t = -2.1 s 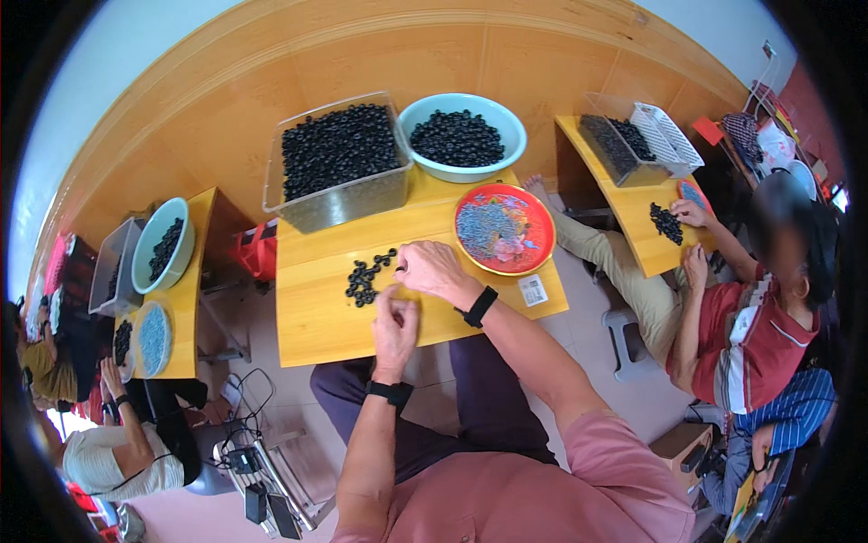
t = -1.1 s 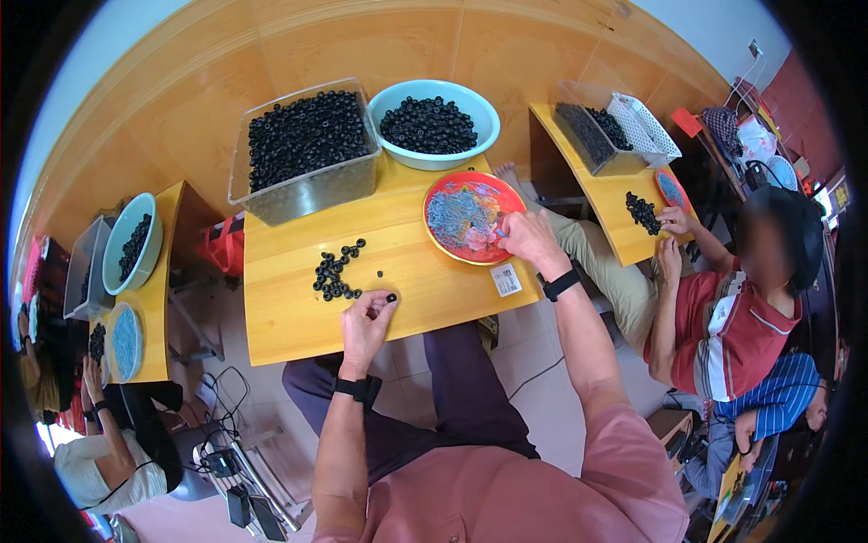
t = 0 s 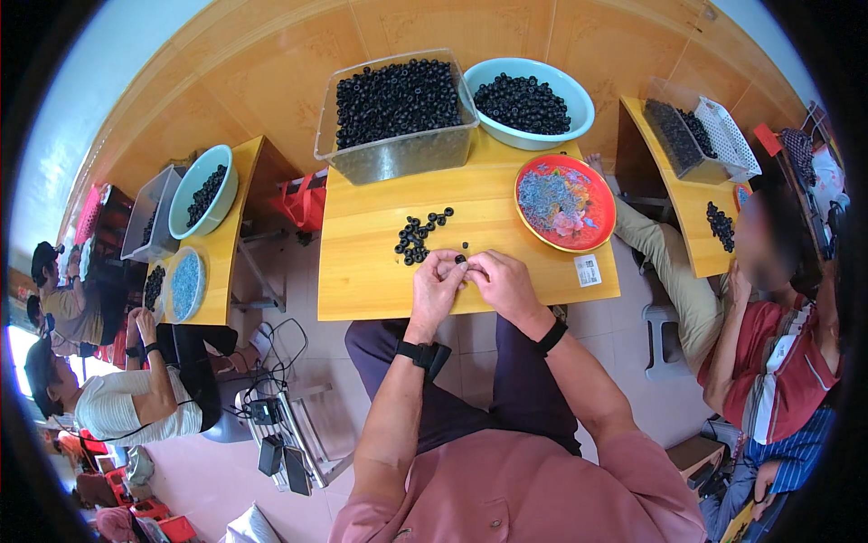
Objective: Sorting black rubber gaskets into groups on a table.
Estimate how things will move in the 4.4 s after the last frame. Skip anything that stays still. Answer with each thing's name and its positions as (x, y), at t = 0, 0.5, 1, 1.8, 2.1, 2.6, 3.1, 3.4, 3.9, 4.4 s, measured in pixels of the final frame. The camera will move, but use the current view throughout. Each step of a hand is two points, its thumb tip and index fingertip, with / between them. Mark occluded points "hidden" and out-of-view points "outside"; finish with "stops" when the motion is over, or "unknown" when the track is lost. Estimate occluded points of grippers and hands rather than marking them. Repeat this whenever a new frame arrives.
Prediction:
small black plug: (465, 246) (465, 246) (465, 246) (465, 246) (465, 246) (465, 246) (474, 255) (474, 257) stops
tiny blue-gray insert: (504, 252) (471, 265) (478, 263) (475, 262) (472, 261) (468, 260) hidden hidden hidden hidden
right hand: (470, 270)/(474, 265) (476, 265)/(480, 259) (482, 259)/(486, 256) (479, 267)/(482, 261) (477, 268)/(477, 260) (481, 240)/(474, 233) (481, 257)/(480, 251) (480, 258)/(477, 251) (486, 259)/(484, 253) (483, 265)/(478, 259)

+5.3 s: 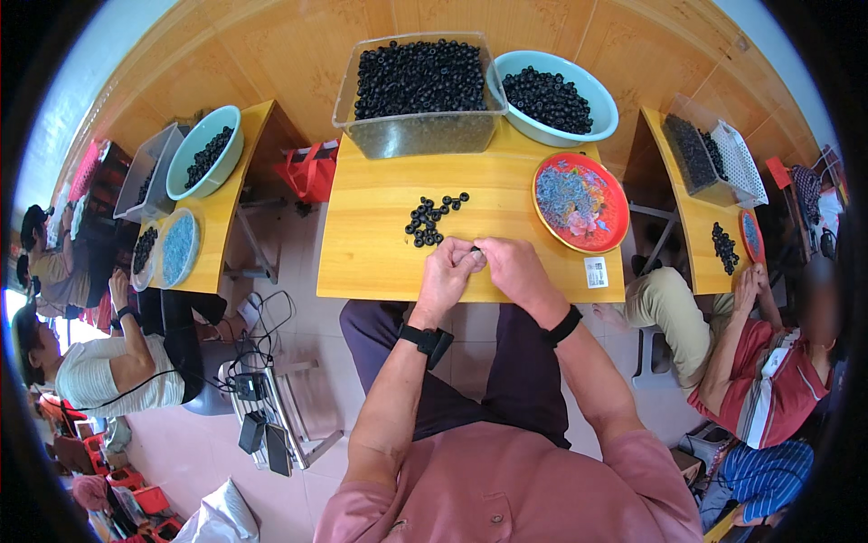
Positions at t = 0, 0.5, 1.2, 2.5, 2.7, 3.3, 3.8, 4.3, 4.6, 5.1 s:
black rubber ring: hidden hidden hidden hidden hidden (472, 222) (477, 255) (481, 257) (481, 258) (472, 250)
left hand: (478, 251)/(475, 248) (488, 258)/(478, 243) (485, 269)/(476, 257) (498, 264)/(490, 260) (499, 264)/(492, 261) (493, 263)/(487, 258) (480, 259)/(474, 251) (484, 263)/(476, 258) (484, 263)/(475, 259) (472, 257)/(464, 251)
right hand: (484, 253)/(476, 248) (491, 247)/(493, 241) (484, 261)/(485, 259) (503, 181)/(495, 167) (471, 204)/(465, 194) (478, 228)/(478, 219) (480, 253)/(484, 250) (563, 218)/(562, 214) (570, 226)/(572, 219) (538, 238)/(543, 229)

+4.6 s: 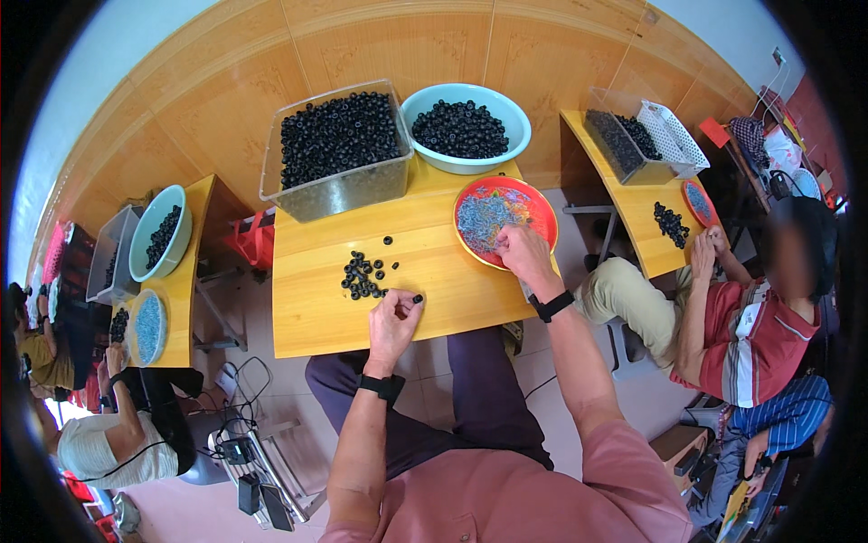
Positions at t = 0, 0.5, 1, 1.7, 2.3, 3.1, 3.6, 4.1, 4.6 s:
small black plug: (395, 266) (395, 266) (395, 266) (395, 266) (395, 266) (395, 266) (404, 274) (414, 281) (424, 290)
tiny blue-gray insert: hidden (460, 271) (442, 277) (419, 286) (419, 285) (417, 291) (417, 292) (418, 293) hidden
right hand: (501, 247)/(503, 240) (466, 268)/(469, 258) (417, 301)/(420, 290) (422, 285)/(424, 283) (425, 283)/(425, 282) (425, 264)/(425, 259) (414, 264)/(408, 258) (432, 278)/(433, 275) (434, 288)/(430, 282)

